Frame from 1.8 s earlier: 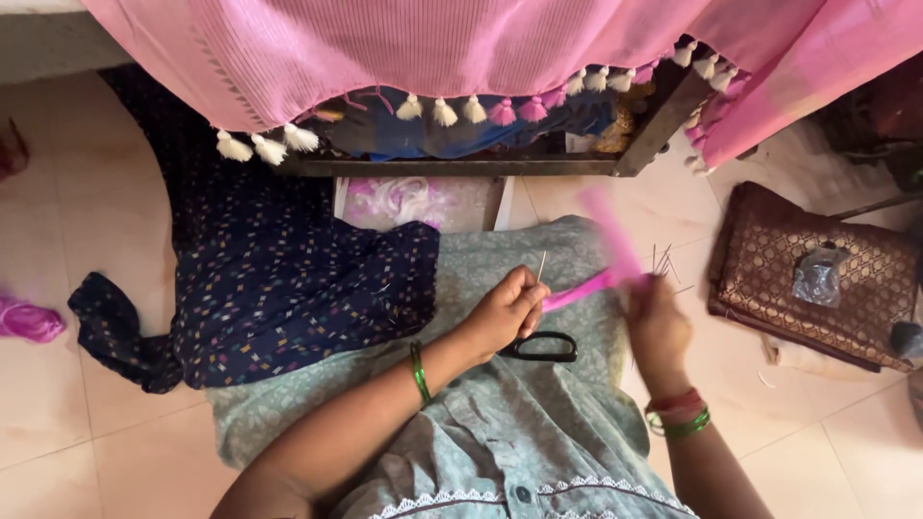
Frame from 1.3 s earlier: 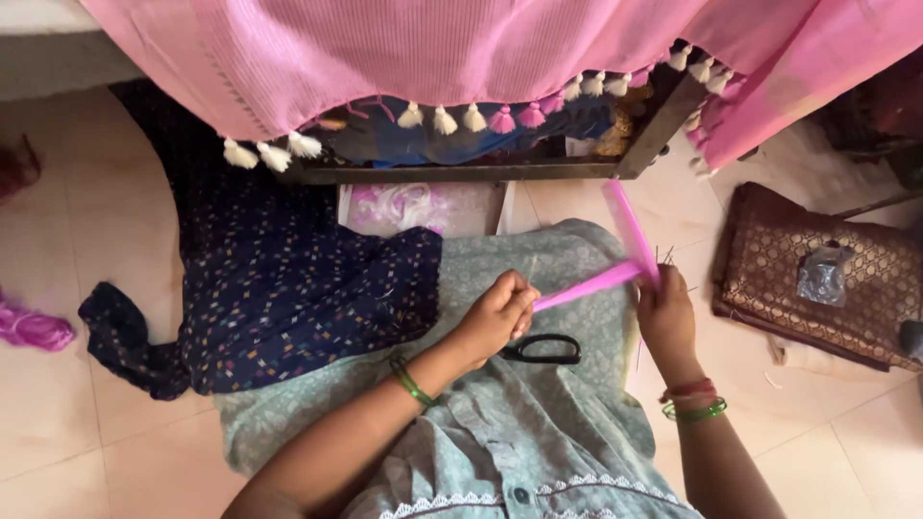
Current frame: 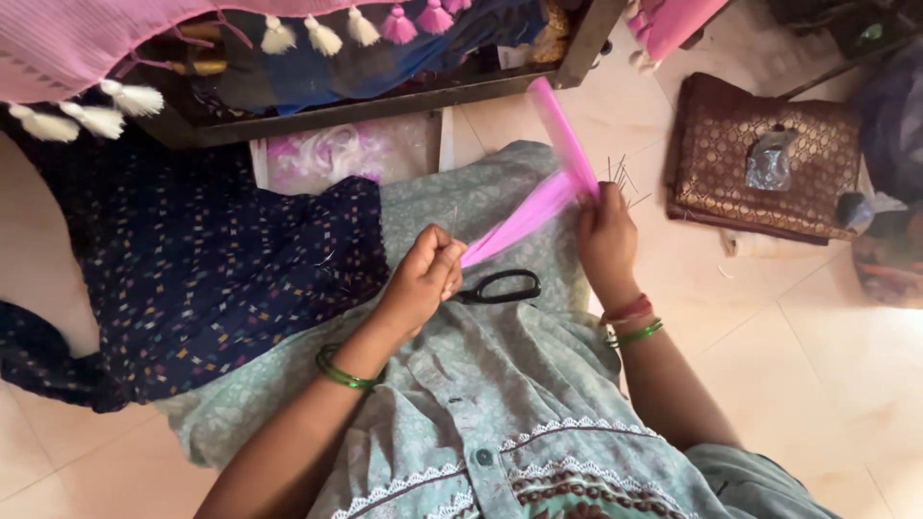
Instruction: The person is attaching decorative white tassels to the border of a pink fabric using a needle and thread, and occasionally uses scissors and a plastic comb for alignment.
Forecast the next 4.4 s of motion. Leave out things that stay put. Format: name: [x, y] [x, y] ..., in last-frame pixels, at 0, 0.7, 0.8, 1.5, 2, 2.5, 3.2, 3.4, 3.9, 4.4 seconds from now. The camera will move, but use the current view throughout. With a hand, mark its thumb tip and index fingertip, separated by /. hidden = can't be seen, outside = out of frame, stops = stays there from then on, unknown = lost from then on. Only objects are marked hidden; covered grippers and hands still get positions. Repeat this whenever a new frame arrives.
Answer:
pink plastic comb: [567, 141] [542, 156] [617, 106] [547, 137] [524, 161] [549, 125] [546, 138] [549, 142] [558, 125] [575, 128]
pink thread bundle: [519, 222] [509, 218] [513, 210] [504, 219] [496, 222] [503, 220] [500, 219] [505, 217] [499, 214] [493, 208]
sewing needle: [454, 221] [436, 218] [437, 217] [429, 222] [429, 218] [434, 221] [428, 216] [427, 216] [413, 216] [386, 206]
left hand: [458, 246]/[454, 256] [442, 243]/[439, 254] [443, 242]/[444, 254] [438, 249]/[432, 259] [435, 243]/[434, 255] [441, 249]/[437, 258] [436, 240]/[436, 250] [434, 241]/[432, 252] [422, 240]/[421, 253] [398, 231]/[402, 241]
right hand: [592, 196]/[600, 192] [577, 202]/[578, 192] [608, 170]/[610, 171] [574, 186]/[578, 171] [571, 186]/[579, 176] [590, 169]/[596, 167] [592, 173]/[598, 173] [578, 195]/[583, 185] [606, 166]/[606, 165] [609, 178]/[612, 178]

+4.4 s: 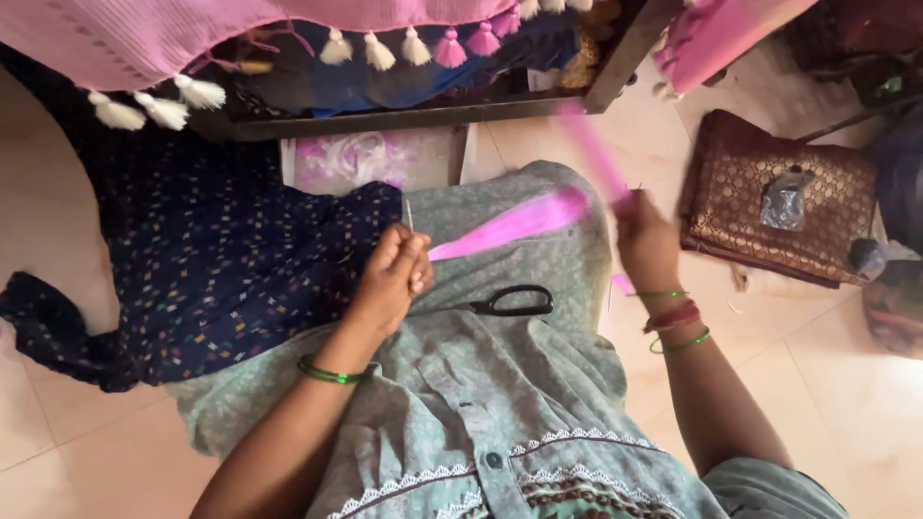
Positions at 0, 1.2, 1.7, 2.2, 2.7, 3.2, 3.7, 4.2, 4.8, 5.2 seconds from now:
pink plastic comb: [594, 156] [469, 299] stops
pink thread bundle: [512, 225] hidden [526, 180] [433, 235] [536, 138] [504, 192] [418, 177] hidden hidden hidden
sewing needle: [410, 215] hidden [770, 41] [757, 22] [743, 3] hidden hidden hidden hidden hidden
pink fabric with tassels: [368, 17] [368, 17] [368, 17] [368, 17] [368, 17] [368, 17] outside outside [385, 1] outside
left hand: [419, 239]/[421, 249] [447, 292]/[430, 216] [402, 268]/[399, 263] [471, 262]/[449, 161] [402, 233]/[403, 235] [360, 79]/[344, 57] [402, 164]/[397, 151] [410, 178]/[408, 166] [414, 181]/[415, 171] [401, 180]/[400, 162]
right hand: [624, 206]/[627, 206] [420, 247]/[414, 236] outside [450, 212]/[440, 178] outside [504, 122]/[494, 107] [453, 155]/[423, 132] [465, 152]/[434, 141] [464, 145]/[434, 136] [423, 176]/[397, 155]

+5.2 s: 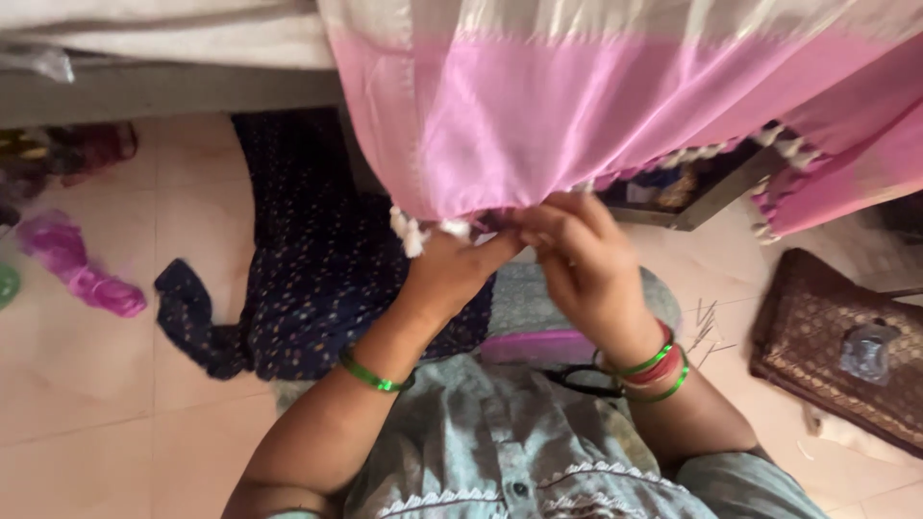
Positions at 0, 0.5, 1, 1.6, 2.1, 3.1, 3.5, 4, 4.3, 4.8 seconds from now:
pink thread bundle: hidden [512, 237] [519, 239] [525, 244] [522, 240] [543, 242] [531, 254] [530, 252] [576, 205] [511, 248]
sewing needle: hidden [578, 210] [596, 191] hidden hidden [626, 165] [614, 168] [599, 171] [680, 117] [652, 162]
pink fabric with tassels: [562, 104] [542, 112] [542, 119] [549, 116] [553, 119] [552, 119] [557, 119] [554, 112] [585, 97] [566, 116]
left hand: [523, 231]/[523, 219] [525, 192]/[539, 181] [541, 211]/[558, 207] [548, 194]/[563, 210] [543, 184]/[563, 193] [561, 183]/[584, 185] [561, 205]/[575, 211] [567, 186]/[581, 187] [557, 225]/[569, 238] [437, 301]/[438, 292]
right hand: [545, 231]/[536, 210] [558, 211]/[566, 197] [579, 197]/[583, 188] [585, 184]/[605, 194] [571, 194]/[596, 192] [603, 169]/[624, 169] [610, 175]/[635, 178] [623, 152]/[645, 156] [693, 84]/[732, 73] [624, 162]/[650, 159]

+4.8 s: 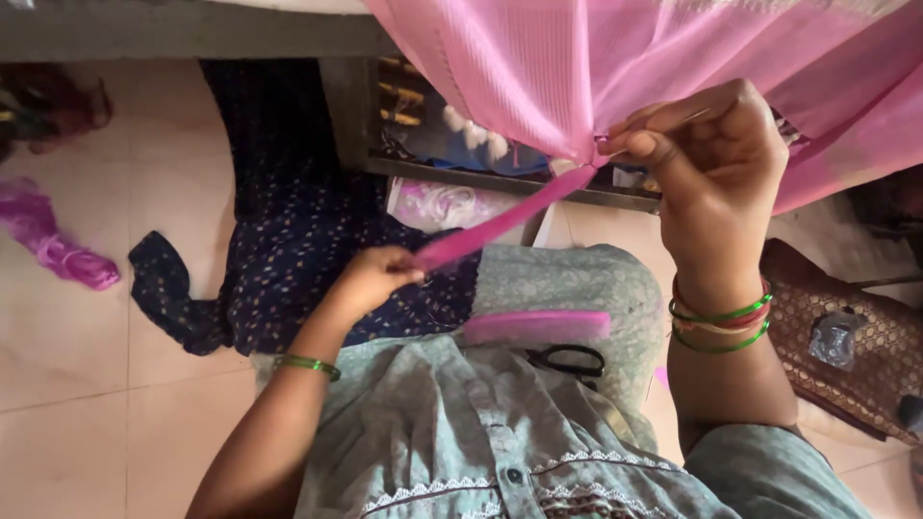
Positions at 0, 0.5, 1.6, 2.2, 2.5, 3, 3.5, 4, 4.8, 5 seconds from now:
pink thread bundle: [505, 222] [536, 211] [528, 198] [585, 245] [632, 294] [653, 271] [627, 253] [758, 373] [567, 268] [559, 271]
sewing needle: [671, 127] [641, 122] hidden hidden hidden hidden hidden hidden hidden hidden
pink fabric with tassels: [584, 69] [558, 67] [553, 74] [544, 79] [530, 67] [532, 65] [520, 60] [525, 54] stops
left hand: [424, 277]/[425, 268] [549, 151]/[569, 170] [542, 207]/[551, 195] [533, 217]/[539, 204] [496, 198]/[487, 191] [492, 166]/[492, 113] [501, 141]/[513, 150] [472, 128]/[494, 146] [472, 291]/[485, 280] [452, 293]/[462, 256]
right hand: [639, 127]/[668, 124] [602, 135]/[628, 128] [605, 184]/[651, 152] [699, 344]/[741, 344] [787, 420]/[804, 403] [917, 413]/[857, 362] [901, 414]/[836, 373] [917, 366]/[896, 342] [781, 200]/[779, 201] [712, 211]/[712, 217]

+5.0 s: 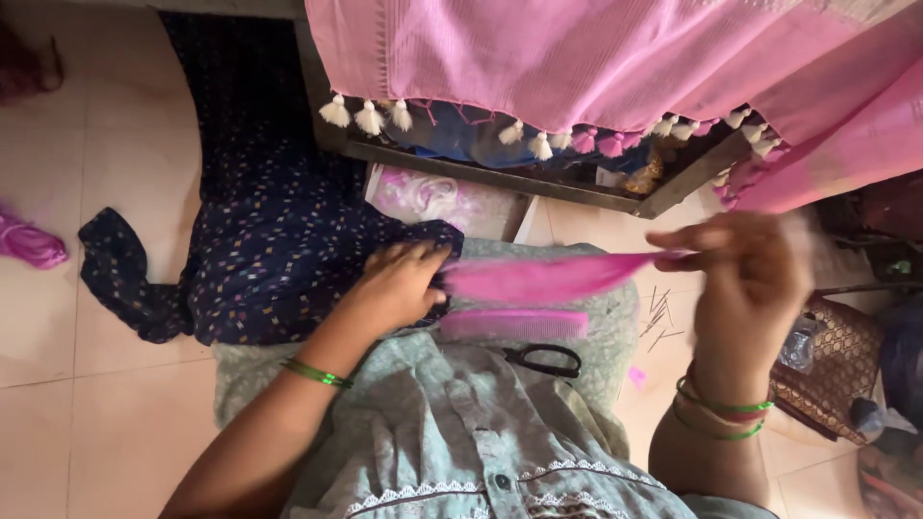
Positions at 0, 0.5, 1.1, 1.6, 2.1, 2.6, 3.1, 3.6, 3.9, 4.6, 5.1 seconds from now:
pink thread bundle: [555, 275] [548, 288] [739, 265] [566, 253] [522, 206] [516, 204] [510, 201] [503, 198] [513, 224] [524, 227] [560, 198]
sewing needle: hidden hidden hidden hidden hidden hidden hidden [586, 188] [597, 180] [623, 162] [643, 148]
pink fabric with tassels: [541, 61] [541, 61] [541, 61] [546, 64] [544, 70] [550, 72] [560, 66] [561, 64] [558, 73] [576, 75] [603, 73]
left hand: [443, 291]/[455, 254] [542, 320]/[531, 311] [474, 206]/[460, 164] [505, 157]/[505, 154] [516, 187]/[517, 186] [520, 193]/[518, 193] [511, 203]/[506, 202] [516, 156]/[540, 156] [537, 174]/[559, 180] [553, 165]/[568, 183] [525, 223]/[531, 236]
right hand: [714, 226]/[714, 233] [600, 256]/[596, 254] [826, 210]/[833, 193] [575, 202]/[576, 195] [560, 196]/[536, 172] [563, 190]/[542, 173] [532, 214]/[519, 189] [557, 185]/[570, 169] [579, 179]/[588, 168] [610, 172]/[623, 178] [678, 132]/[701, 120]

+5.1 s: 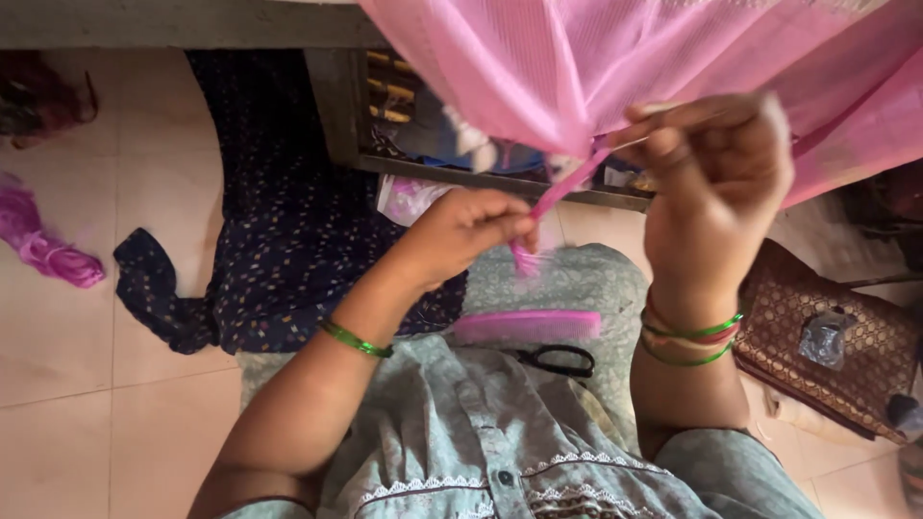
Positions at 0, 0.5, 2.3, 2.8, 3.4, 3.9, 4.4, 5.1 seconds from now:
pink thread bundle: [555, 195] [505, 209] [690, 271] [683, 271] [675, 271] [570, 271] [495, 189] [484, 190]
sewing needle: [632, 141] [605, 155] hidden hidden hidden hidden hidden hidden
pink fabric with tassels: [584, 69] [561, 68] [567, 69] [570, 55] [555, 63] [558, 66] [539, 59] [484, 66]
left hand: [524, 222]/[532, 234] [524, 157]/[535, 160] [523, 188]/[534, 182] [538, 141]/[549, 130] [534, 139]/[544, 149] [495, 182]/[513, 158] [495, 175]/[510, 183] [483, 129]/[497, 134]
right hand: [665, 123]/[688, 110] [577, 164]/[593, 150] unknown

